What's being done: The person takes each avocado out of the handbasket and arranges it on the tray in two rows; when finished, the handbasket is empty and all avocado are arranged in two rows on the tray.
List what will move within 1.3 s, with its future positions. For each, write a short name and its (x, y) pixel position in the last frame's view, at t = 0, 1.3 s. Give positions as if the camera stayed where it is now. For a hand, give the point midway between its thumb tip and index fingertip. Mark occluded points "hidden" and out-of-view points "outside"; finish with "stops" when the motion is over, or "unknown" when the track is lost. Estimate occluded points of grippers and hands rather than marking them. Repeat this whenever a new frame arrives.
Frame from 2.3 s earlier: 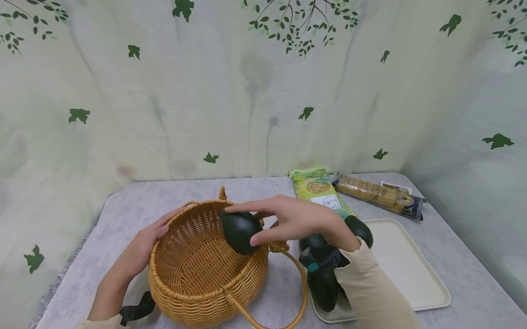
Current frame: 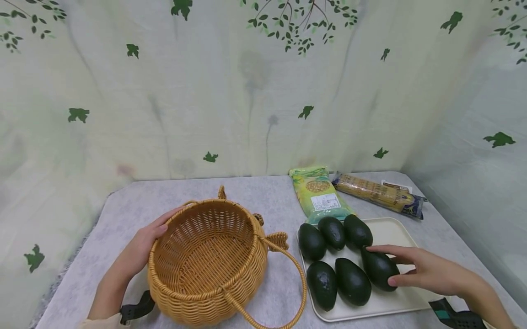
right hand: (369, 262) (368, 246)

